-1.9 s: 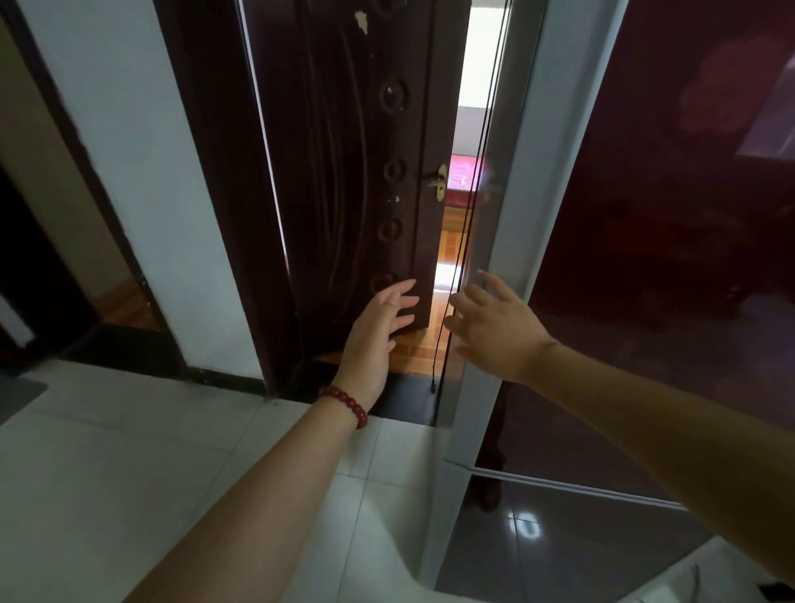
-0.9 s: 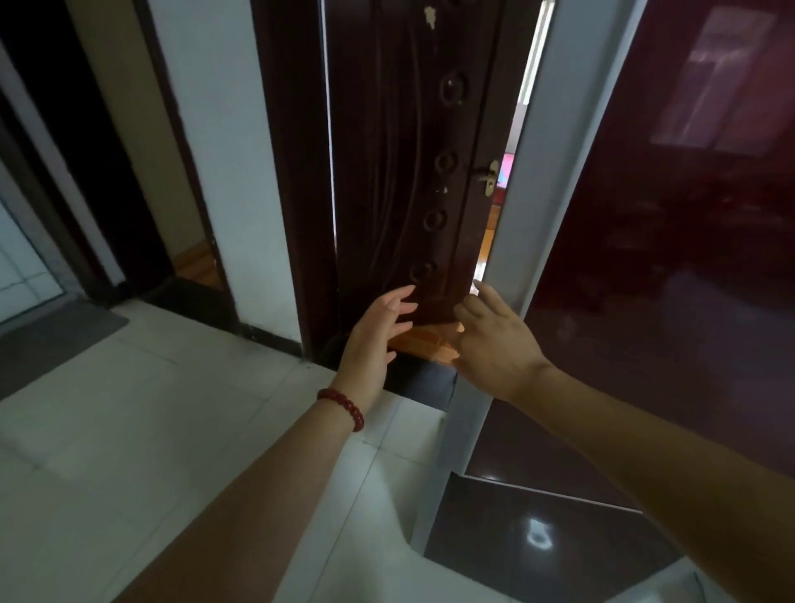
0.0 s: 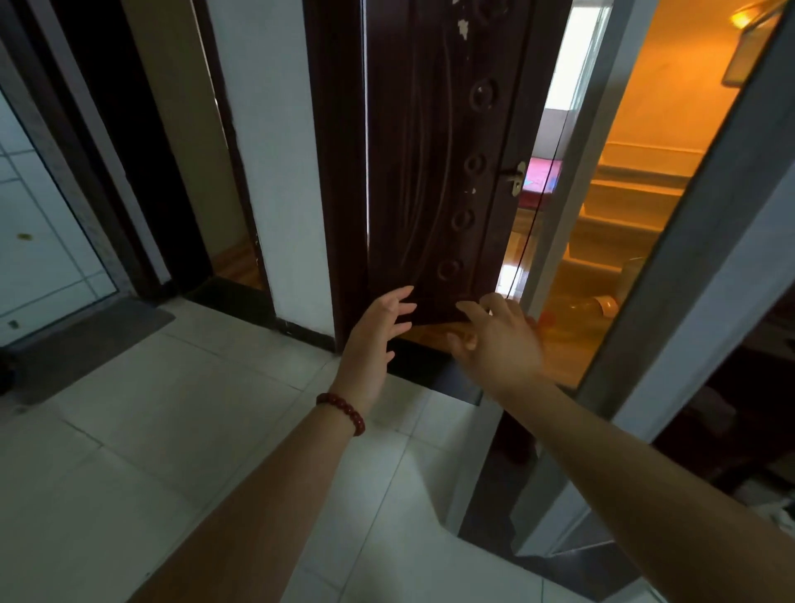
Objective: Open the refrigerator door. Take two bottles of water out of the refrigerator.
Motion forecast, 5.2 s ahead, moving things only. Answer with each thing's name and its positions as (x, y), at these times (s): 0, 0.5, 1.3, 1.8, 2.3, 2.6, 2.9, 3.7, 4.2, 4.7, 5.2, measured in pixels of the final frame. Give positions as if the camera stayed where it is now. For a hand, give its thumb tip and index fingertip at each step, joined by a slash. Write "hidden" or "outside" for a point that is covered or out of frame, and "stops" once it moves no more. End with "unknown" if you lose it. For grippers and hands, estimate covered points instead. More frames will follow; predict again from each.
maroon refrigerator door: (702, 311) (733, 342) outside outside outside stops
translucent crisper drawer: (581, 326) (581, 326) (581, 326) (581, 326) (581, 326) (581, 326) (581, 326) (682, 286) (678, 301) (676, 315) (675, 342)
left hand: (401, 296)/(419, 284) (422, 303)/(441, 292) (480, 335)/(499, 327) (627, 323)/(642, 322) (710, 326)/(717, 326) (680, 309)/(685, 308) (655, 319)/(654, 308) (637, 341)/(632, 318) (636, 352)/(628, 321) (638, 374)/(633, 340) (642, 401)/(637, 364)
right hand: (452, 336)/(462, 305) (472, 347)/(481, 318) (538, 403)/(548, 364) (704, 457)/(711, 419) (729, 414)/(738, 384) (680, 372)/(690, 346) (664, 344)/(674, 322) (652, 347)/(655, 325) (653, 356)/(657, 331) (659, 378)/(664, 350) (666, 404)/(670, 374)

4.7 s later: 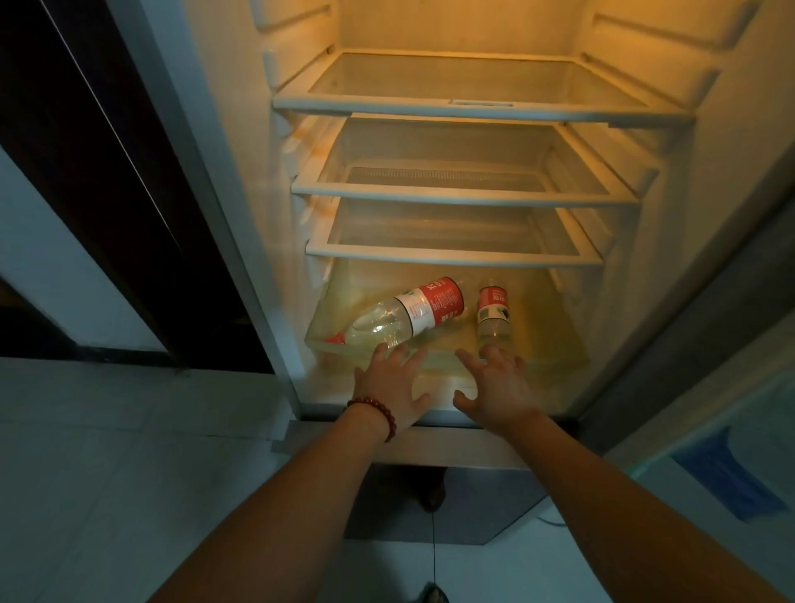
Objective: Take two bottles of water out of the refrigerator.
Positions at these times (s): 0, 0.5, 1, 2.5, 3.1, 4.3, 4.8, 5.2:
translucent crisper drawer: (445, 321) (445, 352) (449, 373) (433, 376) stops
small red-capped water bottle: (493, 318) (493, 318) (493, 318) (493, 318) (493, 318) (504, 379) (518, 371) (528, 342)
left hand: (428, 393)/(422, 343) (427, 440)/(422, 383) (424, 475)/(419, 411) (470, 394)/(469, 355) (494, 380)/(502, 344) (496, 382)/(534, 386) (511, 383)/(548, 362) (542, 356)/(544, 312)
right hand: (453, 389)/(459, 345) (455, 435)/(462, 385) (456, 471)/(463, 416) (503, 388)/(508, 359) (520, 366)/(527, 336) (570, 337)/(579, 313) (583, 329)/(588, 307) (595, 310)/(599, 284)

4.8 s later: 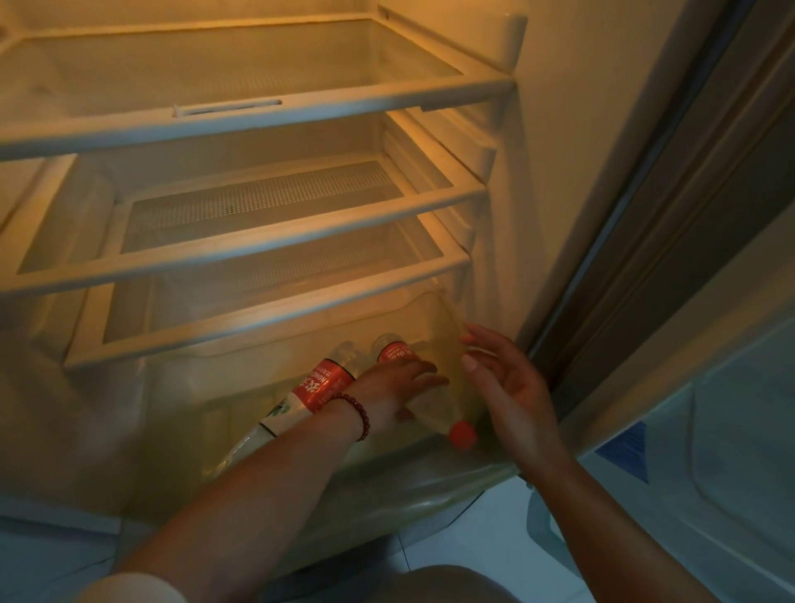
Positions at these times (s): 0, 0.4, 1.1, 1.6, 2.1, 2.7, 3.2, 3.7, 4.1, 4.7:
small red-capped water bottle: (419, 388) (417, 361) (403, 376) (407, 385) (401, 395) (353, 408) (265, 445) (210, 431) (217, 405) (142, 430)
left hand: (414, 411)/(445, 374) (434, 382)/(423, 327) (426, 402)/(404, 343) (433, 405)/(406, 347) (430, 416)/(401, 354) (378, 436)/(353, 366) (283, 474)/(261, 386) (224, 461)/(196, 370) (229, 434)/(201, 347) (179, 445)/(108, 381)
right hand: (463, 363)/(461, 330) (468, 348)/(464, 309) (452, 350)/(446, 312) (452, 364)/(450, 332) (450, 375)/(446, 342) (411, 410)/(414, 380) (347, 435)/(358, 399) (303, 425)/(312, 387) (310, 412)/(317, 372) (266, 442)/(252, 394)

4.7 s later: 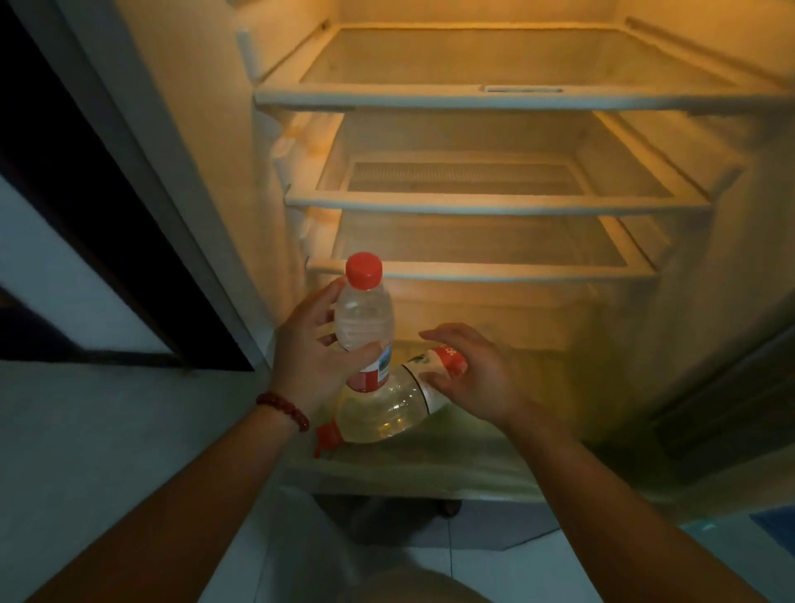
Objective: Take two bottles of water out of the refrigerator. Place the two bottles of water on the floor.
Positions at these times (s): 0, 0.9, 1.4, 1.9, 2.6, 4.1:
small red-capped water bottle: (364, 324) (355, 358) (358, 366) (340, 367) (321, 411) hidden
large water bottle with red handle: (400, 398) (420, 388) (417, 386) (435, 390) (449, 379) outside
left hand: (384, 345)/(362, 279) (377, 374)/(331, 315) (388, 374)/(333, 319) (366, 381)/(307, 321) (352, 426)/(288, 348) unknown
right hand: (424, 376)/(423, 333) (415, 424)/(383, 365) (411, 414)/(381, 365) (433, 415)/(406, 357) (447, 424)/(443, 342) outside

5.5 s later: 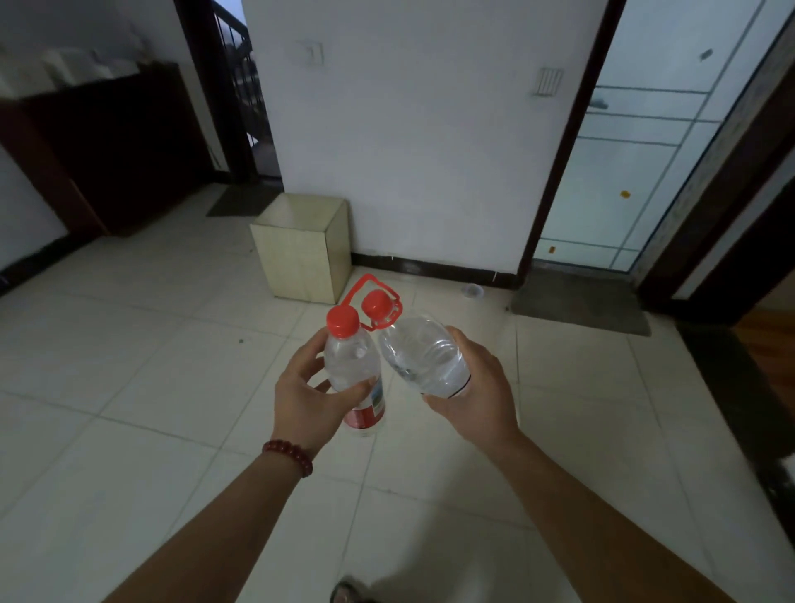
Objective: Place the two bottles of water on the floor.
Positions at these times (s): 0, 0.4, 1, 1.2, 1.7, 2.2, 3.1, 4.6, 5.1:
small red-capped water bottle: (354, 370) (314, 270) (303, 184) (295, 170) (282, 142) (285, 136) (295, 175) (298, 182) (298, 182)
large water bottle with red handle: (425, 358) (377, 270) (346, 186) (333, 172) (315, 147) (311, 140) (311, 168) (318, 176) (318, 176)
left hand: (371, 382)/(340, 327) (323, 268)/(302, 231) (310, 175)/(294, 154) (302, 161)/(288, 146) (286, 134)/(277, 121) (290, 130)/(281, 116) (300, 171)/(293, 161) (303, 153)/(296, 146) (309, 126)/(305, 116)
right hand: (418, 392)/(445, 330) (360, 281)/(378, 251) (333, 191)/(347, 164) (323, 176)/(333, 150) (302, 146)/(318, 129) (301, 138)/(313, 126) (301, 165)/(312, 155) (305, 154)/(322, 147) (307, 129)/(325, 125)

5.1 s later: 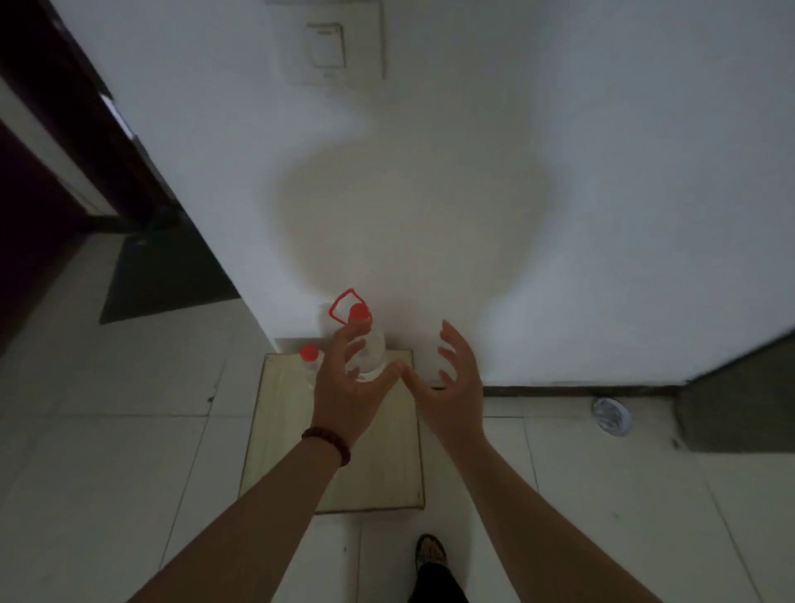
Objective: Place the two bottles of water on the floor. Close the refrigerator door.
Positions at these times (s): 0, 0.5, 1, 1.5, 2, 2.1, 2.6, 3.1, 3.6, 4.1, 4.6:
left hand: (403, 362)/(376, 322) (542, 506)/(570, 464) outside unknown
right hand: (396, 367)/(440, 324) (575, 504)/(609, 466) outside unknown

